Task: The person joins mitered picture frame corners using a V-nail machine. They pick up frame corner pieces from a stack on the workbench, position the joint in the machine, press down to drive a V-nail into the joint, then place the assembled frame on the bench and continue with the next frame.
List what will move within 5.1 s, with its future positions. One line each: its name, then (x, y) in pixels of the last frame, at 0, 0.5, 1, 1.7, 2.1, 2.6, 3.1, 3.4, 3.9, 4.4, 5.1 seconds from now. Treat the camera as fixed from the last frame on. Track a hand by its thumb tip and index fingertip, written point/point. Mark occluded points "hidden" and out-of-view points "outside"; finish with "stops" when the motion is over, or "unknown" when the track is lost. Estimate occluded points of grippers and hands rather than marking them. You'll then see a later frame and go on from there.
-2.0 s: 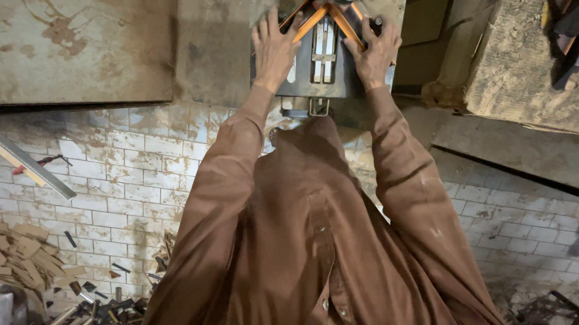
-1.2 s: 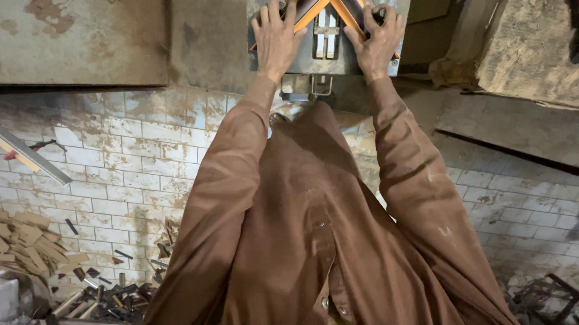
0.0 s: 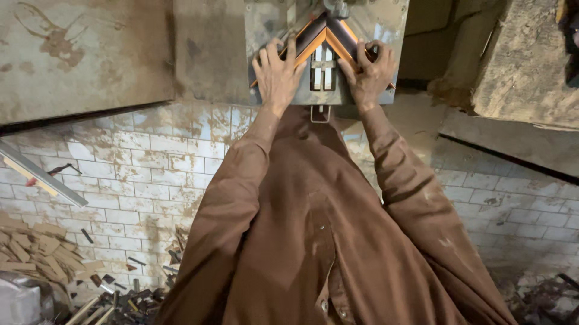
black and orange molding strip: (297, 49) (296, 48) (298, 45) (296, 37) (296, 35) (295, 14) (292, 26) (292, 30) (290, 34) (290, 34) (292, 47)
black and orange molding strip: (350, 45) (350, 46) (350, 43) (349, 37) (349, 37) (353, 20) (354, 19) (351, 23) (351, 26) (352, 25) (353, 36)
left hand: (304, 64)/(291, 37) (304, 63)/(291, 36) (304, 63)/(291, 35) (304, 56)/(290, 29) (305, 50)/(288, 23) (309, 24)/outside (279, 57)/(262, 40) (276, 64)/(261, 47) (277, 65)/(260, 51) (276, 64)/(259, 49) (278, 80)/(262, 71)
right hand: (338, 61)/(361, 42) (338, 59)/(359, 41) (340, 61)/(361, 41) (342, 54)/(360, 33) (340, 51)/(362, 25) (338, 23)/outside (341, 32)/(362, 4) (340, 37)/(362, 11) (340, 37)/(359, 11) (337, 38)/(359, 12) (349, 55)/(374, 27)

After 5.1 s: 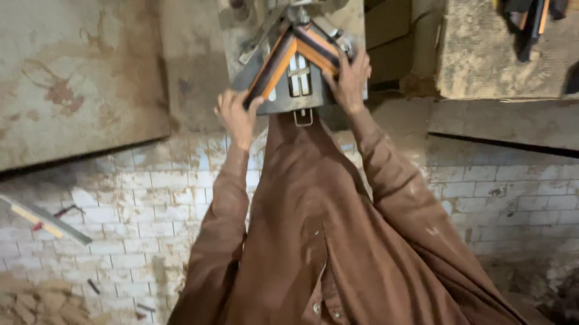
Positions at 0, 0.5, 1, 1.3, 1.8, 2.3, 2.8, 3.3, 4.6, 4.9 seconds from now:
black and orange molding strip: (271, 69) (380, 59) outside outside outside outside outside outside hidden hidden
black and orange molding strip: (320, 50) (444, 73) outside outside outside outside outside outside hidden hidden
black and orange molding strip: hidden hidden outside outside outside outside (460, 10) (382, 32) (263, 47) (262, 50)
black and orange molding strip: hidden hidden outside outside outside (566, 17) (493, 50) (446, 52) (310, 38) (311, 46)
left hand: (263, 98)/(248, 93) (306, 112)/(298, 94) (328, 70)/(323, 53) (360, 50)/(364, 30) outside outside (454, 3)/(456, 3) (368, 48)/(369, 40) (272, 53)/(256, 21) (272, 53)/(256, 33)
right hand: (321, 68)/(338, 41) (422, 103)/(442, 86) outside outside outside (568, 43)/(560, 29) (502, 72)/(484, 60) (440, 87)/(444, 63) (300, 47)/(314, 17) (295, 46)/(312, 29)

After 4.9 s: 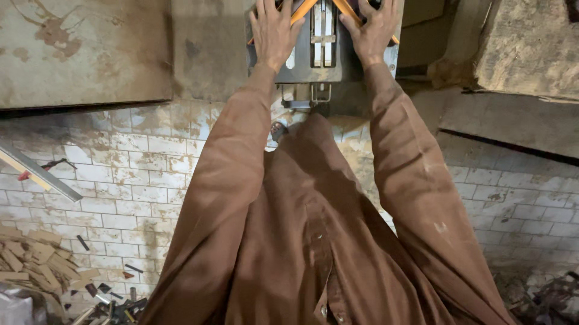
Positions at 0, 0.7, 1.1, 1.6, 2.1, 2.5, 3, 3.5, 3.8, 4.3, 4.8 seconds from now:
black and orange molding strip: (294, 11) (296, 25) (297, 23) (297, 25) (298, 23) (298, 15) (294, 3) (293, 11) (292, 13) (291, 17) (290, 12)
black and orange molding strip: (353, 11) (349, 22) (349, 18) (350, 21) (349, 21) (349, 13) (356, 2) (352, 4) (352, 5) (353, 6) outside
left hand: (306, 15)/outside (304, 40)/(291, 7) (304, 43)/(292, 11) (304, 43)/(291, 13) (304, 44)/(291, 15) (305, 31)/outside (285, 31)/(260, 3) (282, 38)/(263, 26) (283, 39)/(264, 27) (282, 42)/(263, 30) (282, 38)/(263, 25)
right hand: (333, 9)/outside (339, 34)/(358, 13) (337, 37)/(359, 17) (338, 38)/(358, 16) (338, 38)/(358, 17) (336, 24)/(358, 1) (334, 7)/outside (337, 10)/outside (337, 10)/outside (334, 9)/outside (334, 3)/outside

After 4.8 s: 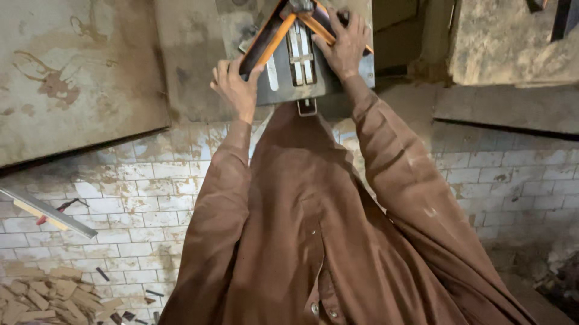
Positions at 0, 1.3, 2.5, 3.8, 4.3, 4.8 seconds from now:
black and orange molding strip: (324, 23) outside outside hidden hidden hidden
black and orange molding strip: hidden outside outside (272, 69) (269, 25) (271, 29)
black and orange molding strip: (561, 20) (561, 20) (567, 7) (332, 43) (325, 18) (322, 22)
left hand: (263, 65)/(243, 57) (315, 67)/(307, 52) outside (261, 104)/(257, 81) (266, 58)/(263, 27) (276, 42)/(259, 11)
right hand: (305, 29)/outside outside (547, 35)/(557, 19) (343, 75)/(353, 52) (325, 39)/(338, 11) (311, 30)/(327, 0)

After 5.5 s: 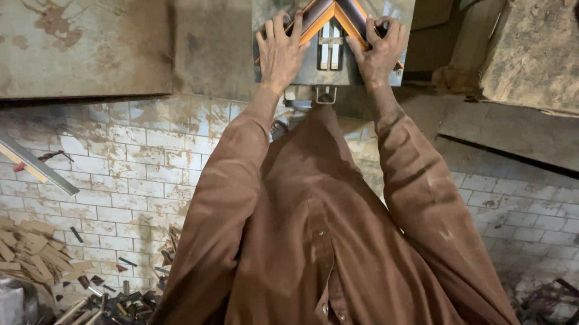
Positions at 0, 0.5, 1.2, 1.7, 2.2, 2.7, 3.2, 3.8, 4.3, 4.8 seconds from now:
black and orange molding strip: (304, 24) (304, 26) (304, 27) (305, 23) outside (297, 12) (296, 14) (297, 16) (296, 18) (399, 47)
black and orange molding strip: (357, 23) (358, 23) (357, 27) (357, 26) (364, 3) (361, 8) (359, 7) (358, 11) (362, 9) (450, 72)
left hand: (311, 41)/(301, 8) (308, 46)/(298, 10) (307, 47)/(297, 14) (310, 45)/(299, 11) (316, 16)/outside (287, 40)/(269, 24) (287, 42)/(268, 27) (287, 43)/(267, 28) (289, 44)/(268, 31) (313, 97)/(304, 78)
right hand: (342, 37)/(368, 13) (346, 39)/(369, 19) (343, 37)/(369, 17) (348, 37)/(370, 16) (346, 7)/outside (344, 11)/outside (346, 14)/outside (344, 13)/outside (347, 14)/outside (438, 89)/(467, 72)

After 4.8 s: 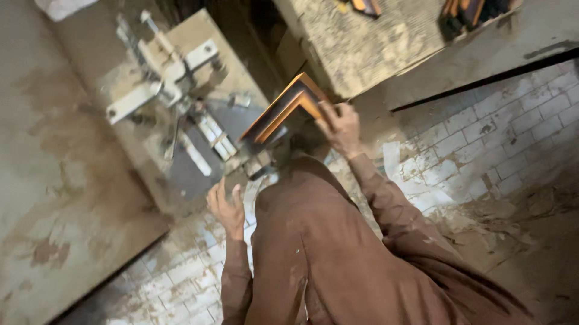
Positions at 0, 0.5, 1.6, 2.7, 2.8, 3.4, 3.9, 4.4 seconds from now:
black and orange molding strip: (273, 112) outside outside outside outside hidden hidden hidden
black and orange molding strip: (319, 101) (432, 3) (426, 24) (426, 24) (426, 24) (426, 24) (426, 24) hidden
black and orange molding strip: hidden outside outside (201, 158) (201, 160) (184, 132) (185, 134) (194, 141)
black and orange molding strip: hidden outside (364, 31) (241, 121) (240, 117) (223, 107) (219, 108) (227, 116)
left hand: (239, 185)/(224, 178) (255, 126)/(244, 117) outside (210, 185)/(186, 173) (207, 193)/(194, 178) (192, 158)/(178, 140) (193, 142)/(180, 131) (203, 153)/(189, 154)
right hand: (315, 120)/(321, 100) (419, 4)/outside (385, 37)/(366, 40) (266, 147)/(257, 127) (263, 147)/(257, 126) (226, 122)/(221, 102) (212, 122)/(212, 100) (222, 133)/(229, 112)

